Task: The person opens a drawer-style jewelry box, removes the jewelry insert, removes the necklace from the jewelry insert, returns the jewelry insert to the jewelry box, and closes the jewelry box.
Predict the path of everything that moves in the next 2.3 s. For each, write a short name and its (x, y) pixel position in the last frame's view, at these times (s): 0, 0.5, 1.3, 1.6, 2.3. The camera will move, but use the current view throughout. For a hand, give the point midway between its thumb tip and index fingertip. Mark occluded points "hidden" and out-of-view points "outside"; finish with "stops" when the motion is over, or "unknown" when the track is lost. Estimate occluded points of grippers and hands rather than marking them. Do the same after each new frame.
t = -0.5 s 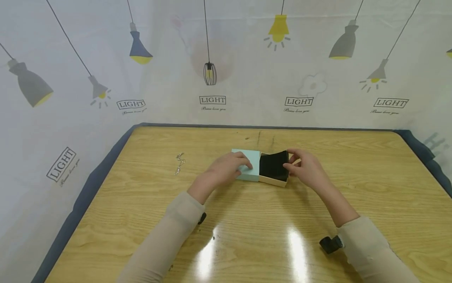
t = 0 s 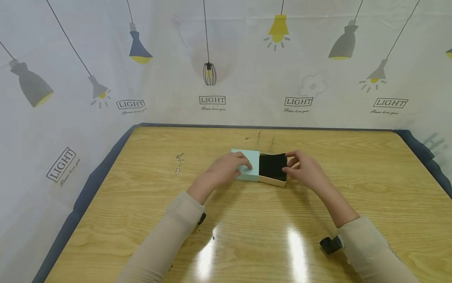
black jewelry insert: (273, 166) (272, 167) (270, 166) (268, 165) (263, 164)
right hand: (282, 161) (280, 168) (275, 167) (273, 165) (266, 161)

